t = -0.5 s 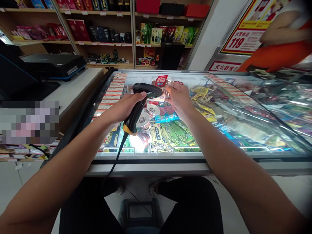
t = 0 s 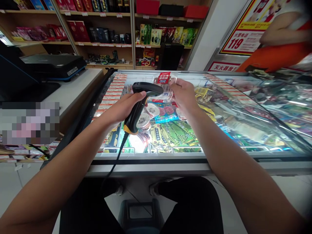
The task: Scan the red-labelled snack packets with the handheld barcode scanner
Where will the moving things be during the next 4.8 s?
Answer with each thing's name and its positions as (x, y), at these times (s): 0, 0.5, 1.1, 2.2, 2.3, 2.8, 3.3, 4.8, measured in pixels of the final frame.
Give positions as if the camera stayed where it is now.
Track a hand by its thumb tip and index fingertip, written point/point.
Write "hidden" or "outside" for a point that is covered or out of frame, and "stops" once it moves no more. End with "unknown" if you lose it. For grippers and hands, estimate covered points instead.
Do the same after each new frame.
black and yellow barcode scanner: (139, 103) (134, 102) (135, 103) (141, 103) (138, 102) (133, 102) (130, 98) (129, 94)
red-labelled snack packet: (164, 85) (176, 87) (176, 87) hidden hidden hidden hidden hidden
red-labelled snack packet: hidden hidden (142, 105) (166, 81) (171, 80) (176, 86) stops
red-labelled snack packet: hidden hidden hidden hidden hidden hidden (141, 102) (165, 110)
left hand: (144, 90)/(145, 102) (141, 91)/(139, 101) (140, 92)/(140, 101) (147, 90)/(148, 105) (144, 90)/(145, 103) (138, 92)/(138, 100) (133, 88)/(134, 96) (131, 80)/(137, 90)
right hand: (171, 82)/(168, 81) (188, 83)/(192, 77) (145, 104)/(146, 107) (176, 79)/(173, 82) (182, 78)/(178, 81) (187, 84)/(190, 82) (160, 89)/(158, 90) (169, 101)/(166, 100)

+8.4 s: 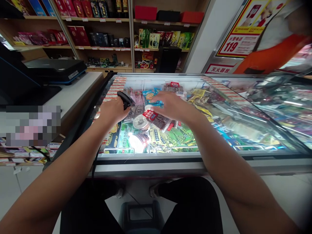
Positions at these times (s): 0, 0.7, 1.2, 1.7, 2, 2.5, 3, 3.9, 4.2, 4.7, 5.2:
black and yellow barcode scanner: (124, 101) (128, 106) (128, 106) (128, 106) (128, 106) (126, 100) (142, 99) (158, 100) (151, 108) (148, 110) (153, 101)
red-labelled snack packet: (173, 88) (167, 96) (163, 99) (159, 102) (159, 103) (147, 114) (145, 114) (141, 114) (121, 96) (118, 96) (111, 107)
left hand: (131, 107)/(121, 104) (164, 129)/(165, 113) (153, 126)/(157, 102) (156, 134)/(160, 109) (156, 123)/(154, 101) (131, 105)/(121, 85) (143, 96)/(140, 75) (135, 107)/(133, 106) (112, 89)/(112, 89) (110, 88)/(109, 88) (115, 97)/(108, 91)

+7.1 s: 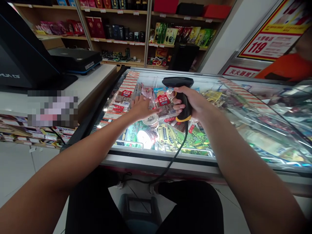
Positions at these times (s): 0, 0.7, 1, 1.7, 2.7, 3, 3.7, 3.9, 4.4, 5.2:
black and yellow barcode scanner: (182, 96) (179, 96) (171, 104) (172, 104) (183, 99) (184, 92) (176, 101) (182, 98) (184, 101) (179, 103)
red-labelled snack packet: (165, 106) (151, 91) (134, 81) (132, 82) (121, 95) (121, 95) hidden hidden hidden hidden
red-labelled snack packet: hidden hidden (159, 106) (159, 106) (160, 103) (158, 90) (135, 81) (127, 87) (122, 95) hidden
red-labelled snack packet: hidden hidden hidden hidden hidden hidden (163, 112) (163, 112) (164, 109) (136, 87)
left hand: (161, 111)/(152, 104) (146, 95)/(144, 87) (130, 85)/(126, 77) (128, 85)/(124, 77) (155, 104)/(150, 89) (152, 87)/(150, 88) (131, 76)/(132, 78) (124, 81)/(119, 79) (161, 115)/(154, 110) (132, 77)/(133, 76)
right hand: (173, 92)/(176, 94) (170, 93)/(174, 96) (160, 100)/(165, 104) (160, 101)/(166, 105) (169, 98)/(171, 101) (173, 88)/(173, 89) (165, 101)/(171, 103) (171, 98)/(174, 101) (171, 102)/(178, 105) (168, 106)/(174, 107)

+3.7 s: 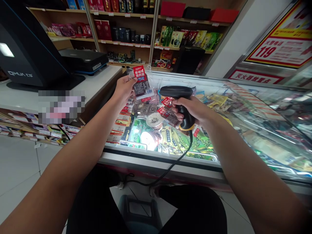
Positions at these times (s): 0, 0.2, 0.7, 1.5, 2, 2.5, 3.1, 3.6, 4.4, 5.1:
black and yellow barcode scanner: (182, 104) (188, 101) (190, 104) (185, 106) (188, 104) (191, 100) (193, 101) (186, 104) (187, 102) (173, 110)
red-labelled snack packet: hidden hidden hidden (171, 117) (171, 117) (171, 117) (171, 117) (171, 117) (171, 117) (147, 106)
red-labelled snack packet: (141, 83) (133, 89) (127, 96) hidden hidden hidden hidden hidden hidden hidden
red-labelled snack packet: (167, 115) (167, 115) (170, 111) (143, 89) (142, 89) (132, 97) stops
red-labelled snack packet: hidden hidden hidden hidden hidden (176, 105) (173, 104) (151, 83) (146, 99) hidden
left hand: (138, 78)/(138, 79) (130, 82)/(126, 80) (166, 117)/(159, 112) (138, 79)/(140, 78) (136, 77)/(138, 76) (125, 90)/(126, 87) (173, 111)/(170, 108) (149, 90)/(151, 85) (147, 99)/(141, 90) (137, 112)/(140, 92)
right hand: (171, 103)/(176, 106) (176, 101)/(180, 104) (177, 104)/(183, 107) (174, 108)/(180, 109) (176, 107)/(185, 107) (180, 101)/(182, 101) (181, 100)/(184, 101) (173, 104)/(176, 103) (177, 99)/(179, 102) (163, 112)/(162, 110)

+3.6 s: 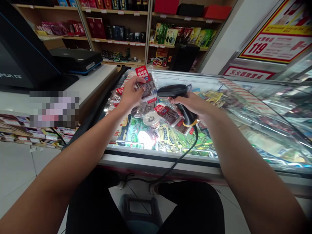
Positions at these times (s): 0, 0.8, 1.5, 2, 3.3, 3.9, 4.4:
black and yellow barcode scanner: (181, 102) (182, 99) (169, 108) (165, 110) (188, 93) (191, 108) (194, 102)
red-labelled snack packet: (167, 114) (167, 114) (142, 104) (141, 112) (144, 106) (143, 103) hidden
red-labelled snack packet: (146, 82) (142, 98) hidden hidden hidden hidden hidden
red-labelled snack packet: hidden hidden hidden hidden (173, 114) (177, 116) (162, 97)
left hand: (144, 88)/(146, 83) (142, 98)/(136, 89) (133, 112)/(135, 91) (133, 112)/(134, 96) (143, 119)/(149, 113) (176, 116)/(172, 110) (152, 101)/(153, 93)
right hand: (168, 102)/(171, 101) (172, 97)/(175, 100) (159, 110)/(158, 109) (155, 113)/(152, 108) (180, 84)/(179, 90) (179, 108)/(179, 106) (180, 98)/(179, 101)

